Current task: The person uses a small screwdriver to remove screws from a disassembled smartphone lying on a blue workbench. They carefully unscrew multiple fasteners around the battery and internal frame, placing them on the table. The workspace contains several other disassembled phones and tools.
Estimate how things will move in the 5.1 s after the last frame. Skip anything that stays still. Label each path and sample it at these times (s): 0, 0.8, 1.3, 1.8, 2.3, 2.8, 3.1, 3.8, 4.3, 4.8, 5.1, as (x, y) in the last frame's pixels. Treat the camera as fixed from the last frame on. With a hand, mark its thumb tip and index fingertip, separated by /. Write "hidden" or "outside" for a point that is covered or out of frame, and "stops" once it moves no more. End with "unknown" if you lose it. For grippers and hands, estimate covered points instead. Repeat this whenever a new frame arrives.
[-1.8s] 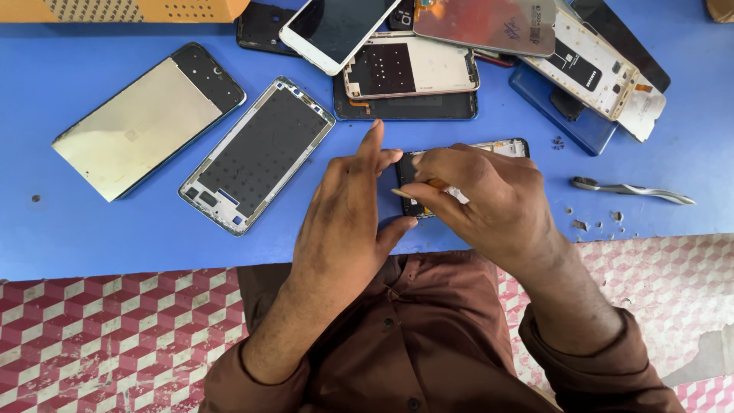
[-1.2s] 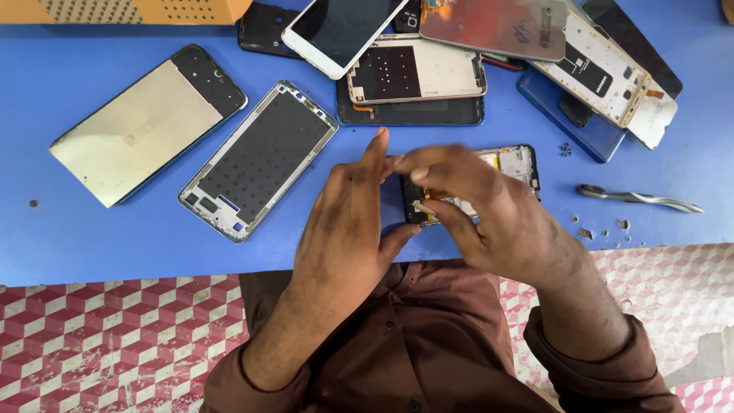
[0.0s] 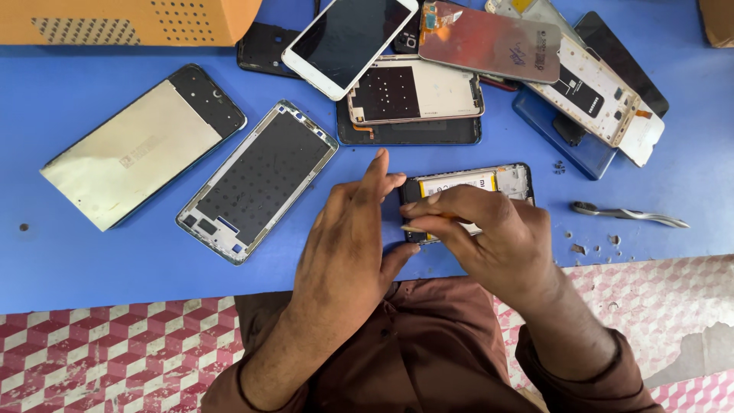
gold precision screwdriver: (450, 217) (439, 227) (436, 226) (454, 211) (442, 213) (435, 227) (435, 227) (433, 224) (673, 189) (628, 175) (615, 177)
left hand: (417, 252)/(378, 154) (415, 251)/(384, 151) (416, 254)/(385, 155) (415, 257)/(383, 156) (417, 250)/(383, 152) (416, 251)/(386, 154) (417, 254)/(386, 156) (412, 256)/(384, 157) (400, 253)/(377, 158) (377, 263)/(351, 165) (374, 265)/(347, 163)
right hand: (415, 222)/(442, 196) (429, 226)/(427, 198) (437, 225)/(433, 203) (435, 207)/(461, 181) (423, 224)/(445, 189) (430, 230)/(438, 203) (435, 221)/(442, 208) (443, 220)/(451, 192) (659, 177)/outside (596, 171)/(689, 146) (589, 171)/(675, 143)

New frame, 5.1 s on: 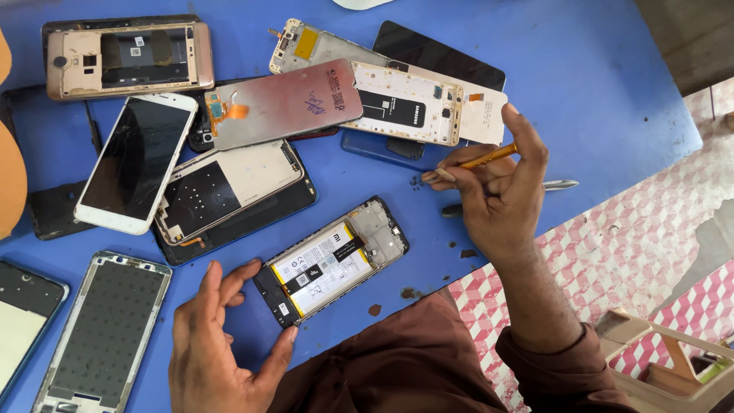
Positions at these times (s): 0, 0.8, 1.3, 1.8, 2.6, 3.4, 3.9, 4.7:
gold precision screwdriver: (479, 161) (482, 162) (487, 177) (397, 223) (368, 230) (379, 229) (388, 228) (387, 230)
left hand: (294, 336)/(209, 262) (296, 331)/(216, 261) (280, 321)/(209, 268) (337, 284)/(298, 265) (317, 276)/(300, 274) stops
right hand: (459, 161)/(511, 112) (462, 161)/(514, 122) (469, 173)/(531, 137) (378, 230)/(434, 156) (351, 238)/(394, 162) (360, 239)/(360, 228) (366, 230)/(374, 236) (354, 240)/(359, 235)

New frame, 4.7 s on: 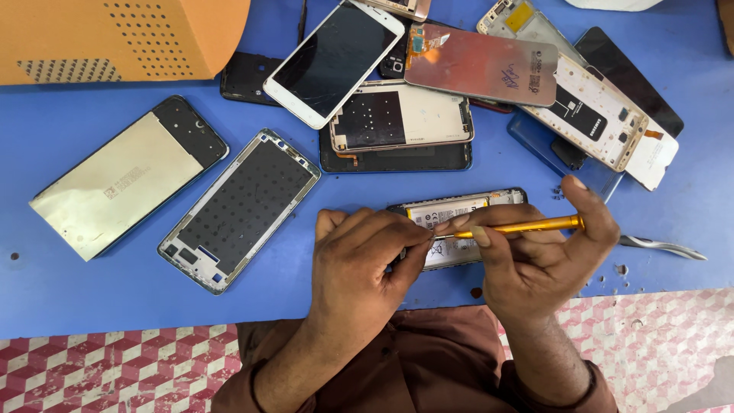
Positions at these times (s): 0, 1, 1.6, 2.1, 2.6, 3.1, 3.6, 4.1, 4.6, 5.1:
gold precision screwdriver: (514, 228) (526, 211) (524, 224) (517, 254) (492, 277) (481, 278) (467, 273) (446, 270) (441, 263) (441, 253)
left hand: (432, 243)/(424, 238) (408, 288)/(374, 215) (414, 324)/(367, 308) (422, 330)/(394, 291) (422, 319)/(387, 296) (426, 315)/(381, 306) (424, 312)/(383, 296) (422, 309)/(398, 278) (422, 306)/(385, 296) (416, 300)/(393, 282)
right hand: (478, 225)/(476, 222) (508, 210)/(532, 190) (505, 225)/(574, 188) (494, 263)/(589, 228) (454, 278)/(547, 249) (454, 274)/(535, 266) (441, 274)/(502, 246) (424, 273)/(455, 248) (423, 267)/(448, 229) (425, 254)/(458, 220)

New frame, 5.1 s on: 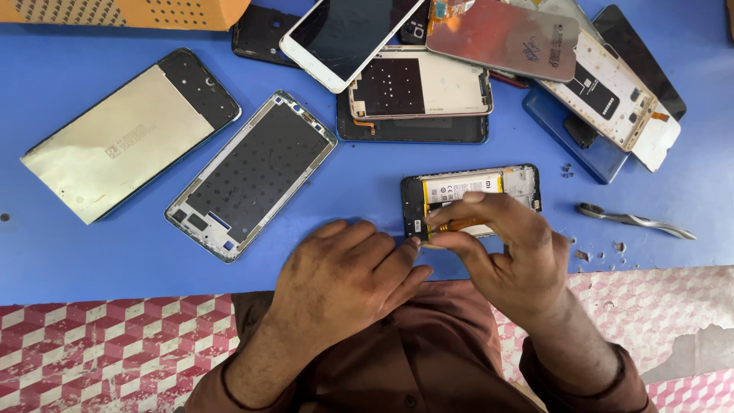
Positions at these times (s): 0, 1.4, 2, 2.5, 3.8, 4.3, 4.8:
gold precision screwdriver: (455, 225) (433, 241) (451, 221) (443, 227) (438, 230) (436, 229) (458, 232)
left hand: (424, 273)/(402, 255) (425, 278)/(390, 269) (424, 276)/(397, 260) (403, 252)/(395, 240) (388, 245)/(395, 214) (389, 254)/(404, 213) (389, 256)/(404, 210)
right hand: (437, 227)/(477, 191) (441, 232)/(444, 224) (443, 219)/(470, 184) (444, 226)/(454, 199) (434, 229)/(437, 203) (445, 220)/(446, 208) (445, 221)/(481, 200)

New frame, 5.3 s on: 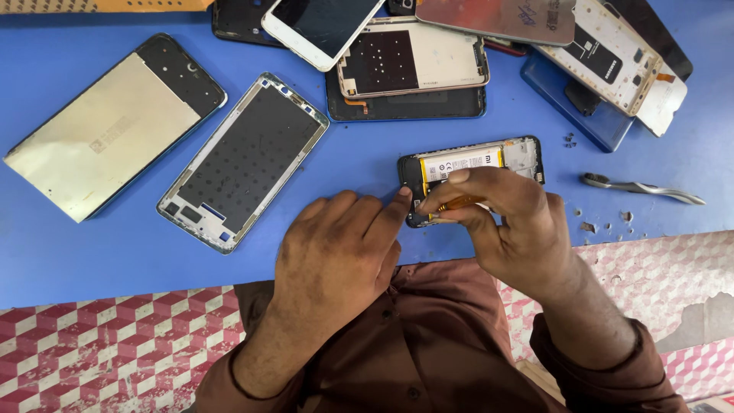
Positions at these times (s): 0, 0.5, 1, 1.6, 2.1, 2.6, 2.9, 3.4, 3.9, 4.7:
gold precision screwdriver: (453, 204) (452, 207) (453, 200) (655, 169) (631, 185) (588, 197) (592, 197) (594, 188) (639, 203) (587, 206)
left hand: (388, 235)/(400, 192) (388, 238)/(402, 192) (387, 235)/(401, 192) (387, 231)/(397, 188) (413, 258)/(391, 162) (408, 246)/(395, 206) (405, 251)/(388, 202) (412, 245)/(401, 186) (413, 255)/(397, 186) (403, 233)/(398, 177)
right hand: (449, 195)/(468, 169) (439, 201)/(472, 175) (452, 193)/(475, 170) (643, 160)/(723, 134) (618, 174)/(611, 186) (580, 192)/(563, 208) (578, 191)/(563, 202) (586, 181)/(560, 197) (649, 192)/(709, 174) (607, 180)/(633, 155)

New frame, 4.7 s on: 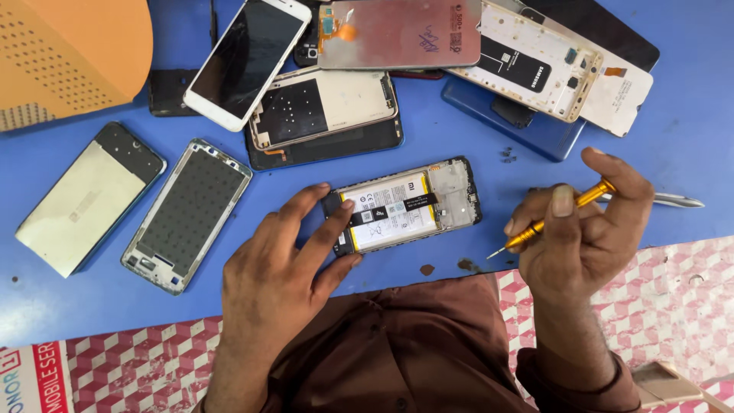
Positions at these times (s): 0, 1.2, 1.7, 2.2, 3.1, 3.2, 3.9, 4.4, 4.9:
gold precision screwdriver: (550, 220) (575, 196) (570, 200) (577, 190) (542, 202) (540, 208) (539, 217) (544, 211) (539, 207)
black flex ribbon cable: (392, 210) (392, 210) (369, 205) (336, 222) (372, 214) stops
left hand: (359, 260)/(343, 209) (370, 250)/(328, 200) (371, 231)/(359, 193) (352, 235)/(343, 194) (389, 261)/(357, 200) (389, 265)/(358, 194) (388, 264)/(360, 182) stops
right hand: (567, 191)/(597, 159) (592, 185)/(630, 168) (608, 185)/(654, 134) (620, 167)/(642, 129) (555, 184)/(594, 179) (547, 194)/(589, 190) (546, 209)/(593, 195) (556, 199)/(597, 194) (551, 192)/(593, 186)

